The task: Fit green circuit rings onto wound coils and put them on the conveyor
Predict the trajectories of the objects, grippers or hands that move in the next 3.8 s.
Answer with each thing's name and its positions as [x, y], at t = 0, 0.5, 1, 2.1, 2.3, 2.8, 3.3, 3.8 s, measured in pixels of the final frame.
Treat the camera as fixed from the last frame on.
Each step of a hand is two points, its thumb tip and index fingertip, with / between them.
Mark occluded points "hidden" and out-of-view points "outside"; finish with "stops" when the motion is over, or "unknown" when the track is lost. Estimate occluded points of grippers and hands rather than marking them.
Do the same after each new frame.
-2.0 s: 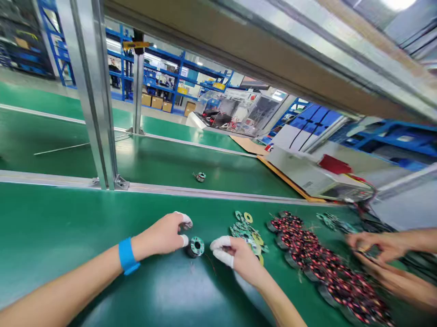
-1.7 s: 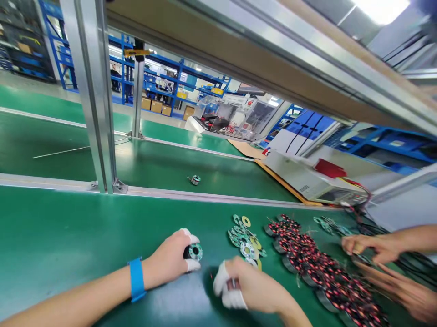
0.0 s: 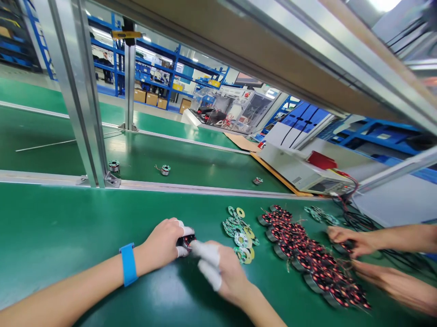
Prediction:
green circuit ring: hidden [218, 234] [220, 228] [201, 233] [190, 240] stops
left hand: [186, 248]/[191, 242] [182, 249]/[193, 241] [177, 246]/[195, 233] [191, 260]/[181, 239] [190, 256]/[179, 240] [191, 254]/[180, 241] [196, 252]/[180, 242] [191, 253]/[180, 243]
right hand: [204, 255]/[192, 245] [222, 230]/[214, 226] [220, 229]/[214, 222] [198, 240]/[196, 231] [190, 248]/[187, 233] [191, 245]/[188, 232] [191, 245]/[185, 232] [190, 245]/[185, 234]

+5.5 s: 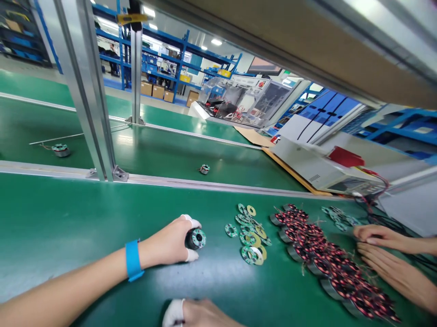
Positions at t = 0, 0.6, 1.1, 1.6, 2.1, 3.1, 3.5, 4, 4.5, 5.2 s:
black and copper wound coil: [195, 240] [205, 253] [205, 255] [203, 250] [128, 160] hidden hidden [58, 153] stops
green circuit ring: [199, 237] [208, 252] [208, 254] [206, 247] [129, 157] hidden hidden [77, 153] stops
black and copper wound coil: hidden hidden outside outside [194, 313] [196, 242] stops
green circuit ring: [231, 231] [231, 231] [231, 231] [231, 231] [231, 231] [231, 231] [219, 229] [206, 238] [199, 239] [201, 238]
left hand: [194, 259]/[202, 231] [209, 265]/[206, 255] [211, 267]/[206, 256] [203, 242]/[199, 234] [152, 173]/[153, 159] [197, 247]/[205, 246] [188, 232]/[204, 222] [207, 232]/[201, 237] [201, 255]/[190, 240] [200, 255]/[191, 240]

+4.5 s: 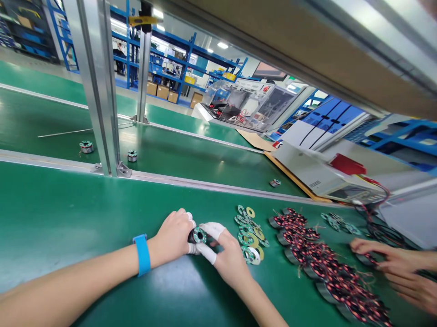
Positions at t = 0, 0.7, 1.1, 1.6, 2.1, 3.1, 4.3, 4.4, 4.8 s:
left hand: [200, 252]/[190, 236] [199, 251]/[191, 236] [199, 252]/[191, 237] [199, 251]/[191, 237] [199, 252]/[191, 237] [204, 246]/[190, 238] [199, 246]/[190, 237] [201, 250]/[192, 236] [185, 238]/[198, 239]

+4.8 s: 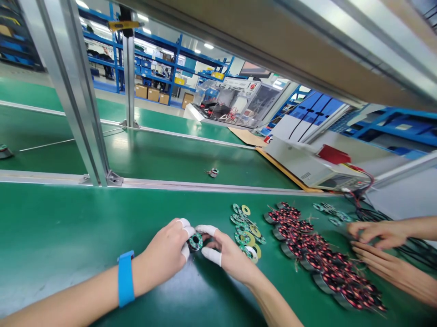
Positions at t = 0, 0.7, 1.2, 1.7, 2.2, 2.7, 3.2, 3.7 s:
left hand: [180, 245]/[193, 245] [191, 253]/[193, 253] [197, 258]/[188, 242] [196, 257]/[185, 248] [195, 255]/[185, 248] [193, 255]/[186, 248] [191, 251]/[192, 260] [188, 252]/[196, 251]
right hand: [202, 251]/[195, 231] [200, 250]/[193, 233] [198, 250]/[194, 231] [194, 248]/[193, 237] [195, 248]/[193, 238] [196, 250]/[195, 238] [200, 256]/[196, 237] [205, 243]/[202, 234]

